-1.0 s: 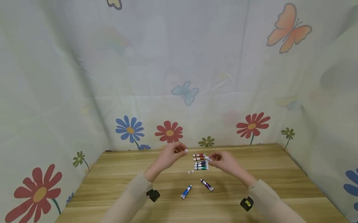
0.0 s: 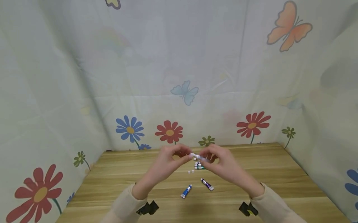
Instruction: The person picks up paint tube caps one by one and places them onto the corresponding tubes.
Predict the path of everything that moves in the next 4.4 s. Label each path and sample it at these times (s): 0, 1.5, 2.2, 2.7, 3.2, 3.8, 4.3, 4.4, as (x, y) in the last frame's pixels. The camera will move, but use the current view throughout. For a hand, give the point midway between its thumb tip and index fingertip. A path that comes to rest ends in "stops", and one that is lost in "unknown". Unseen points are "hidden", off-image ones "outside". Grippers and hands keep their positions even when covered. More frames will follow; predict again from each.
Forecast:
white paint tube: (202, 159) (200, 165) (203, 166) (205, 168) (206, 169) (203, 173) (200, 170) (200, 171)
small white tube cap: (191, 154) (193, 161) (195, 164) (196, 165) (199, 168) (194, 171) (191, 169) (191, 170)
left hand: (190, 155) (191, 159) (190, 165) (193, 166) (194, 169) (192, 173) (188, 171) (187, 171)
right hand: (195, 159) (195, 164) (195, 166) (197, 167) stops

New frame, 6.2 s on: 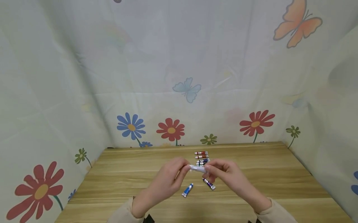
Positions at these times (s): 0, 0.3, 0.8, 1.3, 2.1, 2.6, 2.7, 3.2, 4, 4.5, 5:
white paint tube: (199, 168) (199, 168) (199, 168) (199, 163) (203, 150) (204, 152) (204, 154) (205, 162) (205, 169) stops
small white tube cap: (189, 167) (189, 167) (189, 166) (190, 162) (195, 149) (196, 152) (196, 155) (198, 163) (198, 169) stops
left hand: (188, 168) (188, 168) (186, 166) (187, 163) (191, 148) (192, 151) (193, 153) (194, 162) (194, 167) stops
right hand: (201, 167) (201, 165) (199, 169) (201, 162) (205, 147) (206, 150) (206, 152) (206, 159) (206, 167) stops

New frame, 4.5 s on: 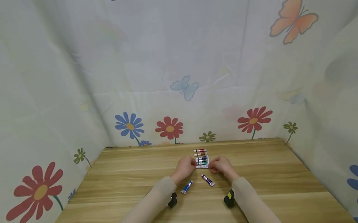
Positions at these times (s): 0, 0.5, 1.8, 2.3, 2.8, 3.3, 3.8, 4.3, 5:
purple paint tube: (208, 180) (208, 180) (208, 180) (207, 180) (206, 180) (207, 179) (208, 181) (208, 181) (210, 162)
small white tube cap: (190, 168) (190, 168) (190, 168) (190, 168) (190, 168) (190, 168) (190, 168) (190, 168) (184, 155)
left hand: (193, 165) (193, 165) (176, 165) (169, 170) (171, 170) (179, 167) (186, 166) (187, 167) (182, 155)
right hand: (204, 165) (205, 164) (210, 168) (204, 177) (203, 180) (204, 181) (206, 181) (206, 181) (207, 164)

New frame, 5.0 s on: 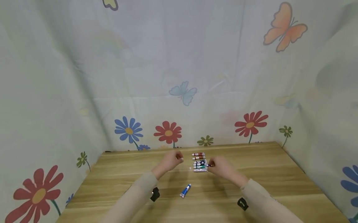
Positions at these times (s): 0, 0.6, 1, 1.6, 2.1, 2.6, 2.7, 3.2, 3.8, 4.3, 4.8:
purple paint tube: (208, 165) (206, 152) (206, 150) (199, 156) (201, 158) (201, 161) (200, 164) (199, 165) (196, 157) (195, 160) (197, 163)
small white tube cap: (182, 159) (182, 151) (181, 149) (187, 154) (190, 157) (191, 161) (190, 163) (191, 166) (184, 157) (182, 160) (186, 164)
left hand: (180, 158) (180, 151) (179, 149) (185, 154) (187, 156) (189, 161) (189, 162) (190, 165) (182, 157) (181, 159) (184, 163)
right hand: (204, 167) (203, 154) (203, 153) (197, 158) (197, 159) (197, 164) (197, 165) (197, 164) (196, 159) (197, 161) (200, 161)

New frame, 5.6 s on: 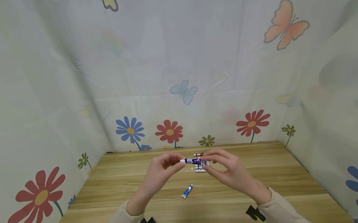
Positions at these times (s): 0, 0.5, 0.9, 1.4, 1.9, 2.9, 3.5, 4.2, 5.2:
purple paint tube: (196, 161) (196, 164) (197, 166) (198, 167) (198, 169) (198, 172) (198, 170) (200, 164) (202, 162)
small white tube cap: (182, 161) (183, 164) (185, 166) (185, 165) (185, 168) (186, 172) (186, 169) (189, 164) (192, 162)
left hand: (181, 160) (183, 163) (184, 165) (184, 164) (185, 166) (186, 172) (185, 168) (187, 163) (189, 162)
right hand: (198, 163) (198, 163) (198, 163) (197, 167) (198, 169) (197, 171) (198, 169) (201, 166) (201, 162)

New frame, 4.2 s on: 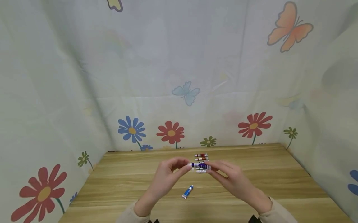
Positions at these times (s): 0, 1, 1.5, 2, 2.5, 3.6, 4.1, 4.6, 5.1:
purple paint tube: (201, 165) (203, 163) (204, 161) (205, 166) (205, 171) stops
small white tube cap: (190, 165) (193, 163) (196, 161) (197, 167) (198, 172) stops
left hand: (188, 163) (190, 162) (193, 161) (195, 167) (194, 170) (195, 173) (194, 173) (182, 173) (172, 177)
right hand: (202, 167) (202, 163) (203, 160) (203, 164) (206, 169) (206, 173) (205, 172) (209, 173) (208, 182)

